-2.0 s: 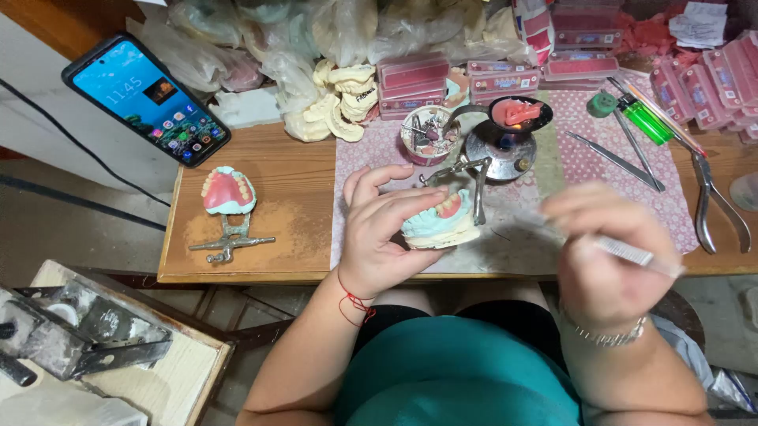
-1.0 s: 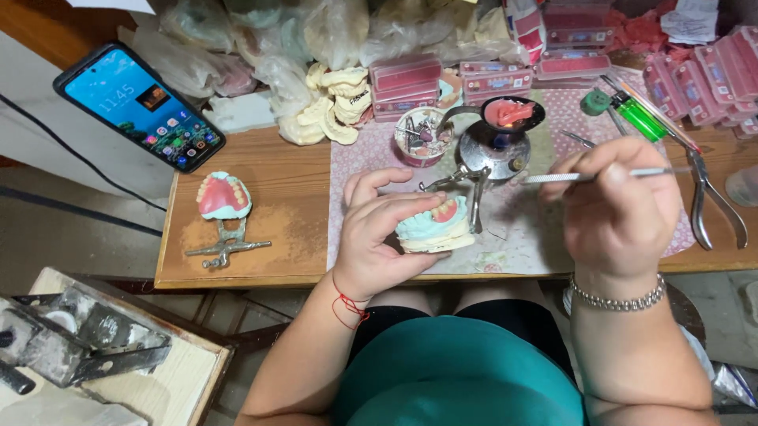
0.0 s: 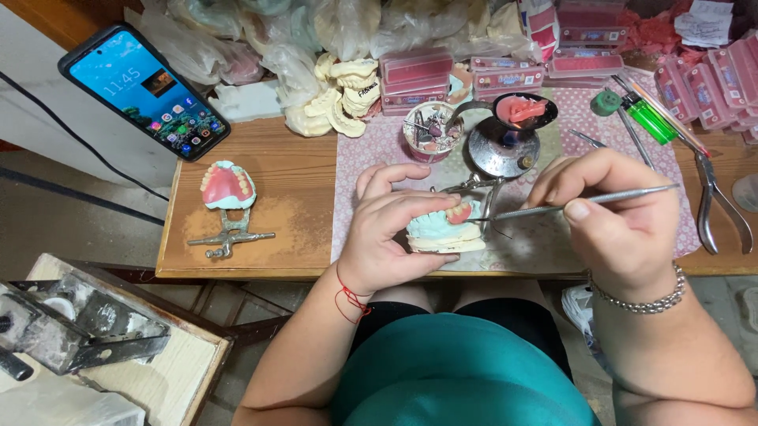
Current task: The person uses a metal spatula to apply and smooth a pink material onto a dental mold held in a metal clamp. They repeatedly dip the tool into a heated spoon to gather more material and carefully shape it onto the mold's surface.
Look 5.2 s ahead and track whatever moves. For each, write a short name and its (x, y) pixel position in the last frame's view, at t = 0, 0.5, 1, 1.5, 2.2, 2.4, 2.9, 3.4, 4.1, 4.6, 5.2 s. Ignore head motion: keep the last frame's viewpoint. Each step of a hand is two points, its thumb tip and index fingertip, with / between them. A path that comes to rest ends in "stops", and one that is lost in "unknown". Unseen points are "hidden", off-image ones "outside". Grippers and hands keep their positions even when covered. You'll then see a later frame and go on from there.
metal wax spatula: (571, 206) (579, 193) (606, 195) (504, 219) (519, 229) (516, 229) (628, 136) (610, 141) (564, 224) (567, 262) (624, 142)
lower denture mold in hinged metal clamp: (445, 227) (451, 234) (451, 233) (445, 234) (464, 254) (462, 254) (459, 232) (459, 230) (460, 232) (458, 231) (456, 226)
left hand: (459, 254)/(451, 203) (459, 257)/(459, 213) (459, 255)/(457, 211) (439, 265)/(438, 221) (467, 301)/(472, 199) (473, 286)/(475, 204) (470, 266)/(462, 197) (469, 260)/(463, 196) (472, 256)/(464, 197) (474, 254)/(462, 196) (474, 255)/(452, 189)
right hand: (569, 205)/(558, 200) (569, 192)/(560, 195) (608, 195)/(570, 168) (435, 278)/(494, 239) (486, 289)/(513, 244) (488, 288)/(510, 243) (626, 132)/(614, 117) (610, 139)/(594, 130) (580, 229)/(562, 219) (566, 264)/(549, 254) (637, 128)/(612, 130)

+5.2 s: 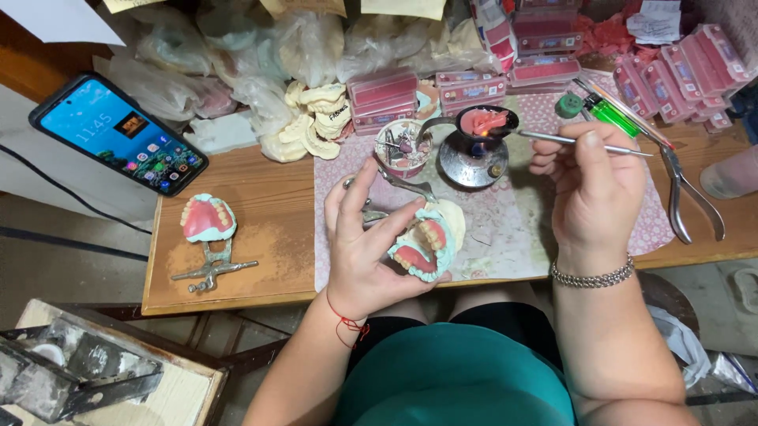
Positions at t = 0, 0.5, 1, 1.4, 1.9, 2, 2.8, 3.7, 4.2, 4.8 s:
metal wax spatula: (580, 143) (579, 146) (520, 248) (521, 277) (506, 288) (545, 282) (508, 219) (580, 140) (582, 143) (554, 208)
lower denture mold in hinged metal clamp: (428, 238) (425, 238) (424, 240) (421, 239) (418, 237) (419, 238) (440, 238) (404, 214) (414, 223) (421, 229)
left hand: (449, 264)/(420, 203) (443, 259)/(416, 207) (448, 268)/(416, 205) (445, 276)/(411, 204) (444, 276)/(408, 203) (445, 276)/(407, 204) (447, 281)/(325, 179) (421, 253)/(373, 181) (425, 264)/(385, 181) (428, 269)/(397, 181)
right hand: (589, 129)/(568, 132) (585, 135)/(569, 135) (527, 256)/(509, 244) (523, 286)/(504, 269) (510, 306)/(491, 280) (545, 298)/(522, 264) (458, 291)/(500, 228) (597, 128)/(582, 129) (589, 135)/(579, 132) (567, 208)/(552, 197)

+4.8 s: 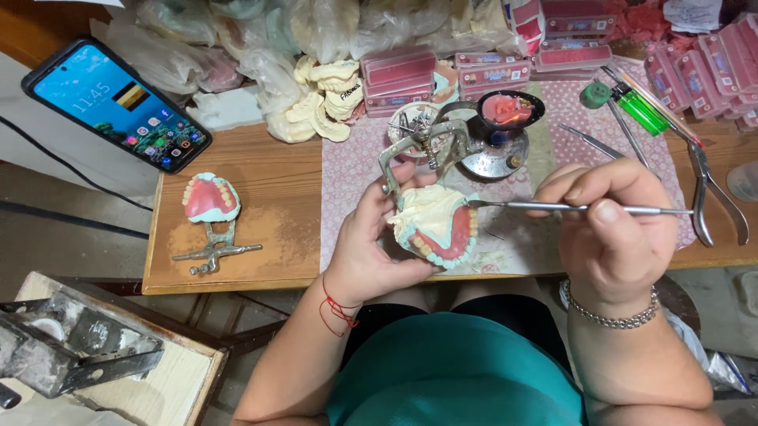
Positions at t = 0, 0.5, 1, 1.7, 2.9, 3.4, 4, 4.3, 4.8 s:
metal wax spatula: (580, 208) (579, 231) (609, 223) (608, 132) (611, 134) (547, 186) (542, 198) (634, 138) (608, 128)
lower denture mold in hinged metal clamp: (434, 222) (430, 225) (422, 225) (413, 220) (422, 218) (425, 226) (426, 224) (425, 220) (424, 213)
left hand: (438, 264)/(411, 170) (434, 270)/(403, 190) (428, 271)/(411, 208) (430, 258)/(398, 198) (435, 261)/(380, 173) (439, 264)/(401, 174) (438, 260)/(403, 175) (437, 259)/(396, 171) (438, 261)/(393, 174)
right hand: (595, 209)/(579, 196) (594, 239)/(584, 226) (623, 231)/(607, 217) (626, 119)/(604, 123) (627, 120)/(606, 122) (560, 177)/(542, 176) (547, 199)/(537, 194) (644, 128)/(626, 127) (624, 112)/(602, 117)

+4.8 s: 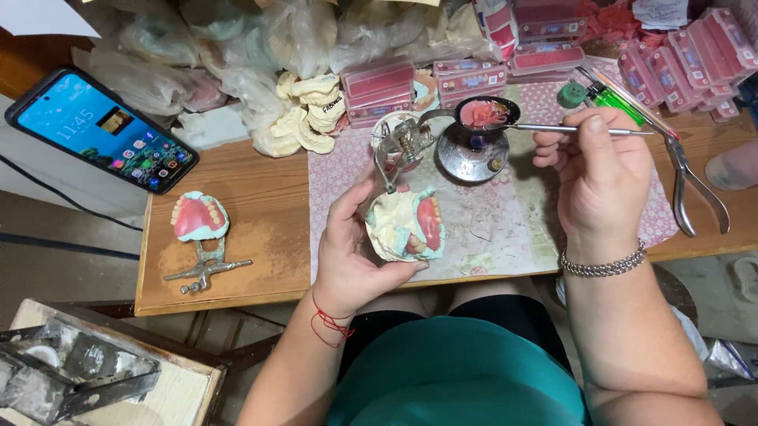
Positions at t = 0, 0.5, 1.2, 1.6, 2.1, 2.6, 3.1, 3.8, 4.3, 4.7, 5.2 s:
metal wax spatula: (578, 130) (570, 142) (511, 213) (501, 233) (579, 121) (571, 125) (527, 189) (594, 187) (573, 127) (567, 147) (511, 231)
left hand: (422, 269)/(373, 187) (424, 262)/(381, 186) (428, 261)/(392, 189) (427, 262)/(390, 188) (427, 265)/(371, 186) (424, 275)/(365, 198) (428, 278)/(376, 197) (428, 275)/(373, 197) (425, 273)/(364, 196) (428, 270)/(371, 199) (430, 270)/(377, 203)
right hand: (591, 115)/(572, 120) (594, 129)/(567, 133) (509, 211)/(496, 211) (497, 238)/(486, 234) (606, 101)/(571, 111) (588, 107)/(562, 116) (521, 183)/(499, 185) (574, 174)/(537, 169) (587, 109)/(563, 117) (582, 130)/(554, 139) (503, 234)/(483, 229)

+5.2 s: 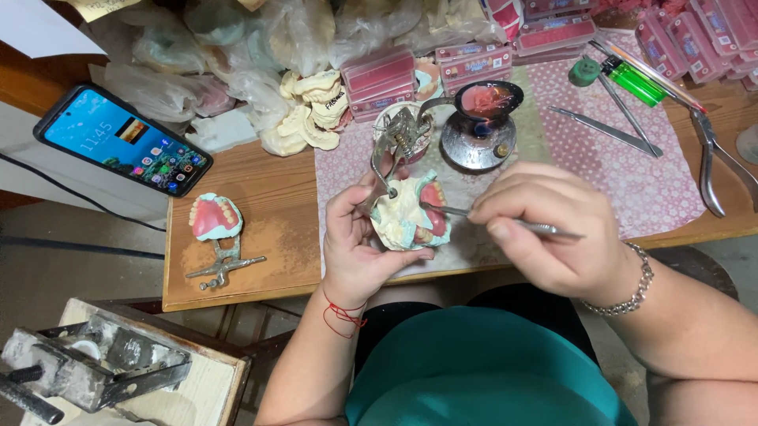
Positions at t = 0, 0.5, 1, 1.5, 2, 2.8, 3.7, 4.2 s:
metal wax spatula: (503, 220) (579, 215) (575, 110) (550, 160) (511, 243) (589, 107) (503, 200) (492, 220)
lower denture mold in hinged metal clamp: (411, 211) (409, 209) (396, 203) (411, 212) (412, 214) (399, 202) (402, 210) (403, 212)
left hand: (431, 262)/(372, 196) (429, 255)/(376, 191) (411, 251)/(353, 180) (425, 255)/(384, 202) (419, 245)/(395, 214) (420, 238)/(372, 204) (397, 246)/(378, 175) (397, 248)/(381, 169)
right hand: (494, 223)/(476, 219) (537, 210)/(517, 200) (590, 90)/(566, 101) (566, 147)/(535, 155) (503, 248)/(484, 239) (606, 90)/(578, 98) (504, 195)/(485, 197) (482, 222)/(469, 220)

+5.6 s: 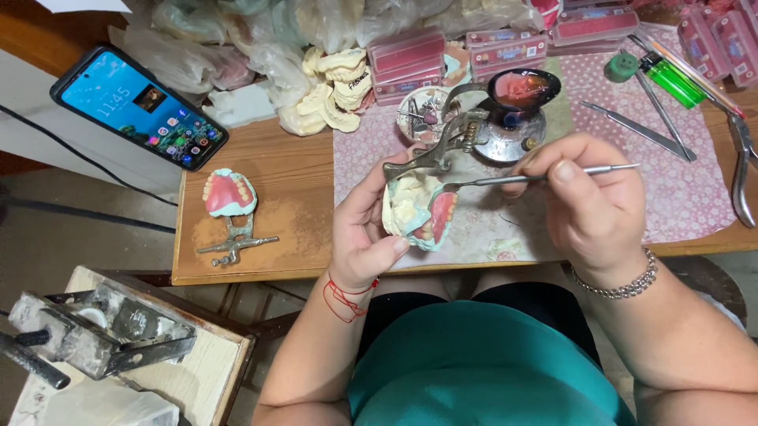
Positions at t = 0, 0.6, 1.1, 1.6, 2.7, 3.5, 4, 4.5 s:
metal wax spatula: (542, 178) (526, 197) (509, 231) (618, 218) (543, 188) (511, 229) (509, 232) (519, 227)
left hand: (407, 240)/(402, 157) (410, 240)/(407, 156) (411, 239)/(407, 153) (408, 237)/(399, 154) (399, 236)/(389, 156) (401, 239)/(387, 157) (397, 238)/(384, 157) (395, 238)/(380, 156)
right hand: (554, 163)/(534, 170) (518, 196)/(500, 200) (498, 232)/(481, 233) (548, 206)/(523, 207) (541, 180)/(518, 182) (501, 241)/(481, 225) (513, 247)/(486, 226) (524, 243)/(496, 221)

